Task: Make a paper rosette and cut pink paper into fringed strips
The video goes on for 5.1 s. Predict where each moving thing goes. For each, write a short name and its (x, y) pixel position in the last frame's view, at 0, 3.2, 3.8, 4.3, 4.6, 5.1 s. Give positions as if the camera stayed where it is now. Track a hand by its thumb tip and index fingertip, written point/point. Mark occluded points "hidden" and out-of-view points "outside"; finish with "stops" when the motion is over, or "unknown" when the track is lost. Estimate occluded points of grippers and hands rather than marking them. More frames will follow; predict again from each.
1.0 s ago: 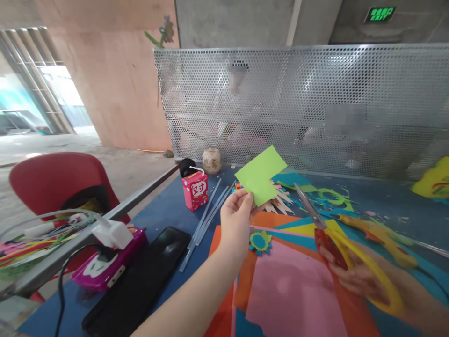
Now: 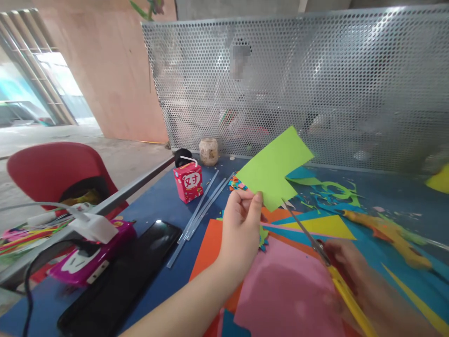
scissors with yellow and red handles: (330, 269) hidden hidden hidden (343, 279) (344, 279)
L-shaped lime green paper sheet: (274, 168) (294, 179) stops
left hand: (259, 193)/(256, 203) (280, 209)/(278, 218) stops

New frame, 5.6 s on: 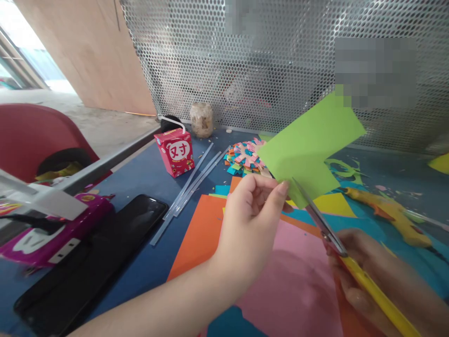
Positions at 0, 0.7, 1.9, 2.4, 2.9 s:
L-shaped lime green paper sheet: (309, 148) (307, 150) (306, 156) (308, 159) (309, 162)
left hand: (286, 182)/(282, 195) (276, 175)/(280, 191) (277, 176)/(280, 192) (280, 179)/(282, 194) (281, 180)/(283, 196)

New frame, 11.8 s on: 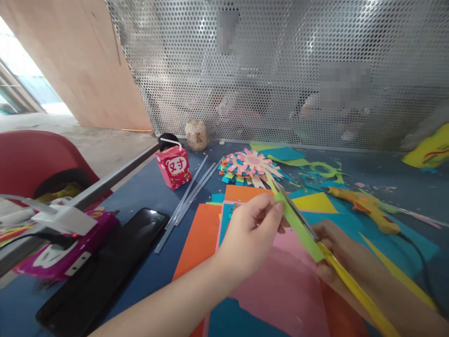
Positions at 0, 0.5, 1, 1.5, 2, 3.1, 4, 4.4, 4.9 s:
scissors with yellow and red handles: (323, 249) (322, 247) (320, 244) (327, 242) (330, 246) hidden (335, 216) (333, 241) (334, 238)
L-shaped lime green paper sheet: (276, 188) hidden hidden hidden hidden (274, 258) (301, 265) (292, 263) (292, 263)
lime green paper strip: (300, 227) (291, 220) (300, 240) (300, 235) (297, 225) (300, 236) (309, 224) (308, 233) (268, 192)
left hand: (283, 204)/(284, 225) (279, 199)/(278, 220) (299, 219)/(297, 233) (299, 223)/(292, 226) (295, 222)/(289, 220) (298, 230)/(294, 228) (318, 302)/(313, 264) (300, 250)/(300, 257) (286, 196)/(281, 209)

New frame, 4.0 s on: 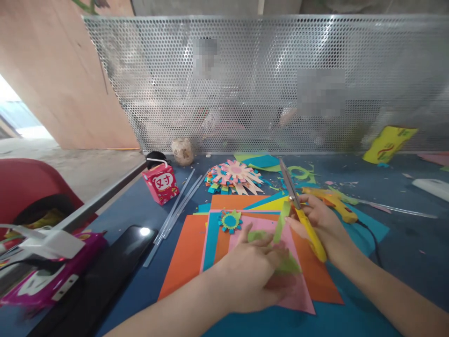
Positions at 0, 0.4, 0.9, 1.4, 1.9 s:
scissors with yellow and red handles: (300, 213) (297, 233) (298, 230) (300, 238) (302, 246)
lime green paper strip: (282, 222) (279, 230) (240, 198) (230, 191) (234, 193)
left hand: (290, 289)/(287, 257) (273, 245)/(276, 252) (253, 199)/(251, 210) (241, 193)/(243, 201) (247, 199)/(245, 206)
right hand: (282, 223)/(290, 206) (277, 237)/(286, 221) (280, 236)/(286, 223) unknown

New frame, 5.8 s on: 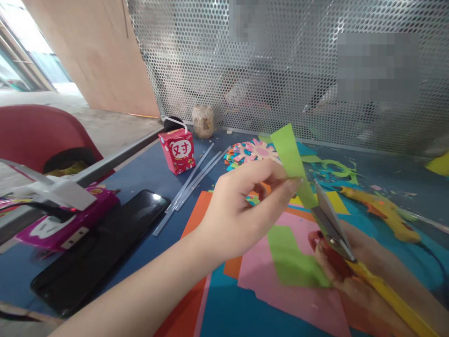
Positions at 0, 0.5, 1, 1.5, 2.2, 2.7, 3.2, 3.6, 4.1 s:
scissors with yellow and red handles: hidden hidden hidden (345, 266) (341, 266) (334, 231) (320, 220) (311, 218) (324, 246)
lime green paper strip: (294, 166) (294, 166) (290, 169) (291, 170) (290, 171) (259, 152) (264, 162) (273, 173) (293, 204)
left hand: (301, 184)/(299, 199) (290, 176)/(294, 201) (288, 171)/(286, 185) (290, 173)/(288, 187) (287, 173)/(290, 187) (269, 162)/(263, 166) (269, 176)/(264, 175) (279, 185)/(268, 177) (292, 220)/(285, 200)

